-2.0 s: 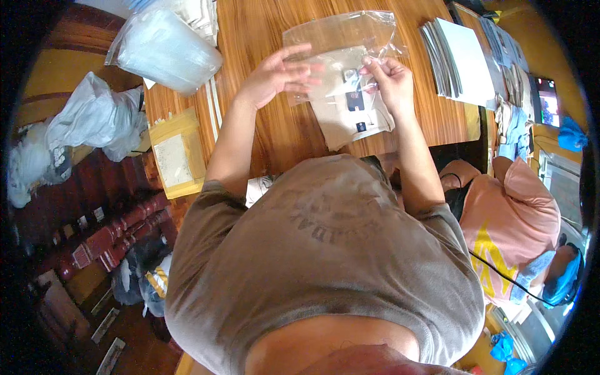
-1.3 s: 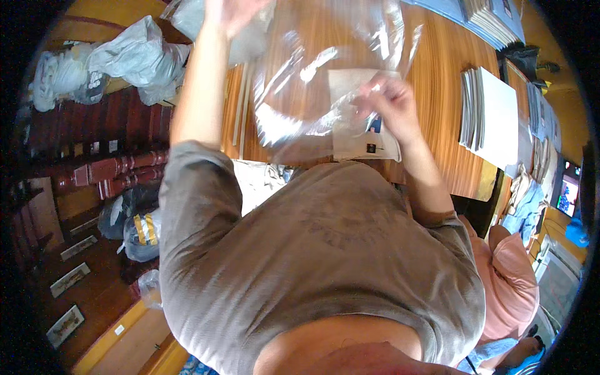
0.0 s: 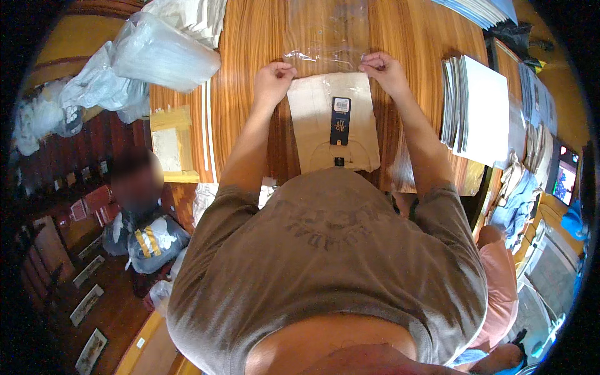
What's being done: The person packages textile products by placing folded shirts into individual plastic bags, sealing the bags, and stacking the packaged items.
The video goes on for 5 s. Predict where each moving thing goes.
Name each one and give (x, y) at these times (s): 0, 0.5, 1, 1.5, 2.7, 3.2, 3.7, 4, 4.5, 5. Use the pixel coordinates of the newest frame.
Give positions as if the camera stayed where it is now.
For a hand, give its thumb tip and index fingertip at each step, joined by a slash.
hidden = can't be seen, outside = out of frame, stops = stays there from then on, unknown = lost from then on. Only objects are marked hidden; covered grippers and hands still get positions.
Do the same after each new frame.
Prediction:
folded beige shirt with tag: (334, 122) (334, 122) (339, 129) (337, 128) (319, 83) (318, 114) (332, 115) (300, 99) (314, 75) (316, 79)
clear plastic bag: (327, 36) (332, 57) (337, 88) (336, 96) (321, 85) (323, 116) (338, 109) (301, 100) (319, 86) (321, 90)
left hand: (291, 71)/(289, 70) (293, 90)/(294, 88) (306, 132)/(302, 117) (307, 140)/(300, 122) (359, 153)/(364, 149) (321, 153)/(329, 139) (315, 73)/(294, 50) (343, 122)/(347, 98) (356, 123)/(373, 110) (361, 133)/(374, 119)
right hand: (361, 66)/(364, 59) (369, 88)/(372, 80) (378, 129)/(379, 109) (370, 133)/(379, 121) (342, 106)/(338, 110) (375, 163)/(366, 169) (374, 106)/(364, 110) (332, 154)/(334, 148) (370, 137)/(376, 128) (384, 138)/(381, 133)

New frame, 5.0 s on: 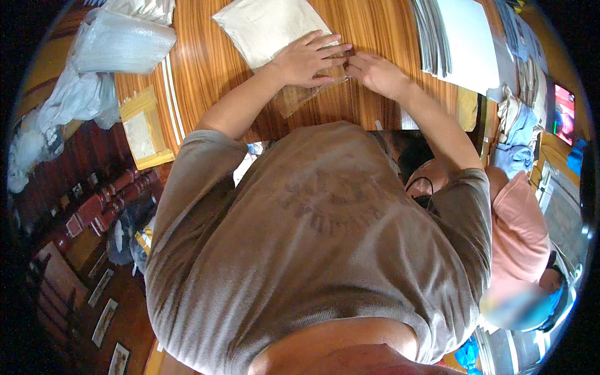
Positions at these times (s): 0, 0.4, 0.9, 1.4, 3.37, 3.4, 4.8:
folded beige shirt with tag: (274, 28) (273, 33) (274, 32) (279, 34) (290, 41) (290, 41) (277, 52)
clear plastic bag: (281, 37) (280, 41) (279, 39) (282, 42) (287, 48) (287, 48) (291, 63)
left hand: (332, 74)/(344, 58) (332, 73)/(348, 57) (330, 68)/(344, 57) (330, 69)/(347, 58) (336, 70)/(356, 60) (336, 70)/(356, 60) (339, 69)/(358, 55)
right hand: (359, 75)/(354, 71) (363, 79)/(359, 68) (359, 78)/(357, 73) (342, 82)/(337, 70) (327, 119)/(319, 109) (326, 120)/(318, 109) (303, 126)/(295, 113)

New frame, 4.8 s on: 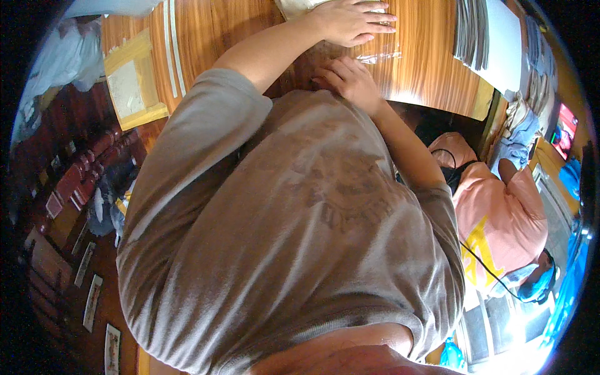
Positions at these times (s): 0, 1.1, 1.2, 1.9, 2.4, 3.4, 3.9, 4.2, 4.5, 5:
folded beige shirt with tag: (302, 5) (293, 9) (292, 9) (291, 10) (316, 24) (319, 3) (318, 2) outside outside (324, 13)
clear plastic bag: (323, 19) (336, 37) (336, 38) (338, 44) (316, 37) (319, 2) (319, 2) outside outside (325, 12)
left hand: (374, 35)/(394, 26) (371, 48)/(394, 27) (372, 50)/(394, 28) (372, 56)/(401, 32) (274, 93)/(291, 75) outside/(266, 0) outside (319, 11)/outside (320, 11)/outside (311, 5)/outside
right hand: (327, 86)/(320, 71) (361, 84)/(352, 67) (360, 87)/(351, 69) (346, 100)/(342, 86) (359, 97)/(346, 71) (371, 10)/(369, 16) (367, 5)/(366, 14) (335, 0)/outside outside (319, 4)/outside

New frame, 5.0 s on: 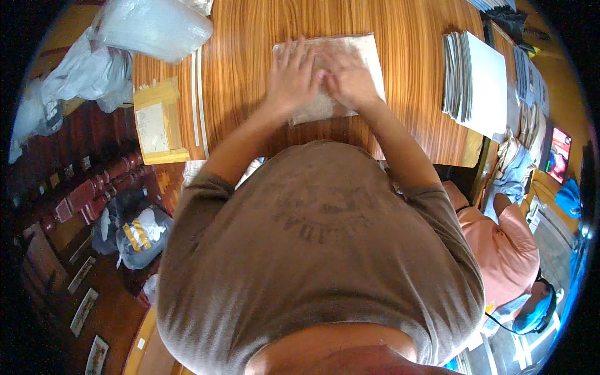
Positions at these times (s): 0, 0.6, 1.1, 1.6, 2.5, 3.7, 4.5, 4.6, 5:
folded beige shirt with tag: (328, 79) (334, 77) (334, 75) (331, 91) (318, 81) (296, 71) outside hidden hidden
clear plastic bag: (328, 79) (334, 73) (334, 71) (331, 91) (318, 82) (295, 70) outside hidden hidden
left hand: (317, 72)/(310, 44) (339, 74)/(338, 51) (338, 71)/(336, 48) (313, 79)/(279, 57) (302, 65)/(292, 45) (261, 46)/(257, 26) outside unknown
right hand: (324, 72)/(323, 50) (341, 68)/(343, 44) (340, 63)/(342, 42) (366, 84)/(379, 80) (329, 75)/(333, 53) (329, 89)/(329, 60) outside unknown

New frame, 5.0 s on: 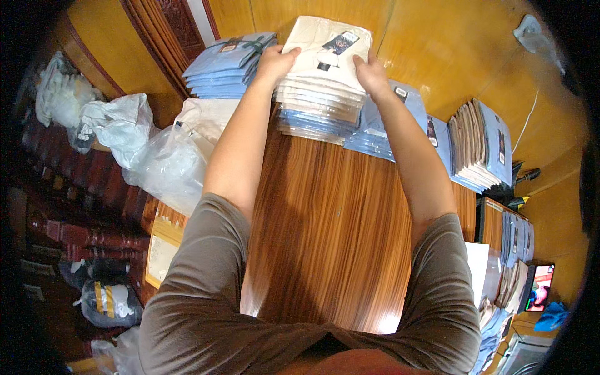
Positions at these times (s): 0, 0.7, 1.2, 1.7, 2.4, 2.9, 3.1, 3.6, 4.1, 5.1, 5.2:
folded beige shirt with tag: (326, 52) (314, 55) (314, 55) (314, 55) (314, 55) (314, 55) (314, 55) hidden hidden hidden hidden
clear plastic bag: (326, 52) (314, 55) (314, 55) (314, 55) (314, 55) (314, 55) (314, 55) hidden hidden hidden hidden
pack of clear plastic bags: (176, 171) (176, 171) (195, 191) (168, 270) (175, 257) (175, 257) (175, 257) (175, 257) (175, 257) (172, 257) (180, 255)
folded beige shirt with tag: (208, 116) (208, 116) (208, 116) (208, 116) (206, 142) (245, 154) (284, 215) (298, 288) (299, 286) (308, 299) (312, 297)
left hand: (300, 50)/(294, 52) (275, 273)/(272, 257) (198, 219)/(182, 201) (194, 265)/(158, 235) (200, 169)/(208, 165) (232, 166)/(247, 144) (249, 216)/(269, 186) (268, 286)/(269, 277) (264, 282)/(264, 274) (190, 256)/(158, 229) (199, 264)/(172, 223)
right hand: (356, 53)/(363, 51) (271, 177)/(271, 173) (217, 219)/(220, 191) (200, 271)/(201, 257) (234, 132)/(245, 130) (268, 160)/(285, 148) (317, 230)/(330, 218) (328, 294)/(343, 277) (314, 284)/(320, 277) (301, 258)/(306, 245) (280, 256)/(285, 246)

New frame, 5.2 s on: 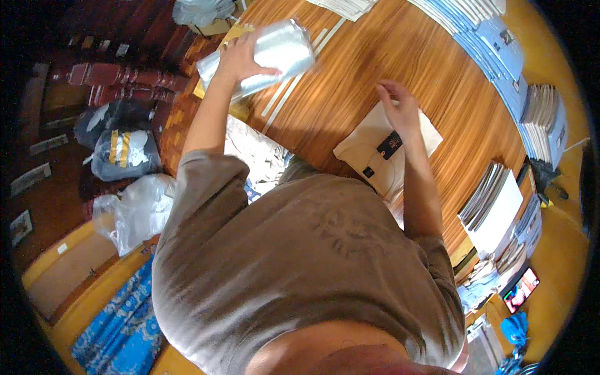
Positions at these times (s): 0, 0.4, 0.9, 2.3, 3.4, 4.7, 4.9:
pack of clear plastic bags: (257, 60) (256, 75) stops
clear plastic bag: hidden (307, 75) (334, 69) (453, 128) (445, 117) (416, 84) (412, 85)
left hand: (274, 75)/(258, 28) (316, 96)/(314, 52) (311, 82)/(317, 55) (410, 114)/(408, 113) (420, 103)/(416, 103) (365, 86)/(366, 82) (359, 93)/(361, 87)
right hand: (380, 87)/(383, 83) (314, 66)/(312, 71) (358, 72)/(360, 69) (447, 146)/(442, 143) (465, 130)/(450, 128) (425, 127)/(423, 129) (422, 124)/(419, 127)

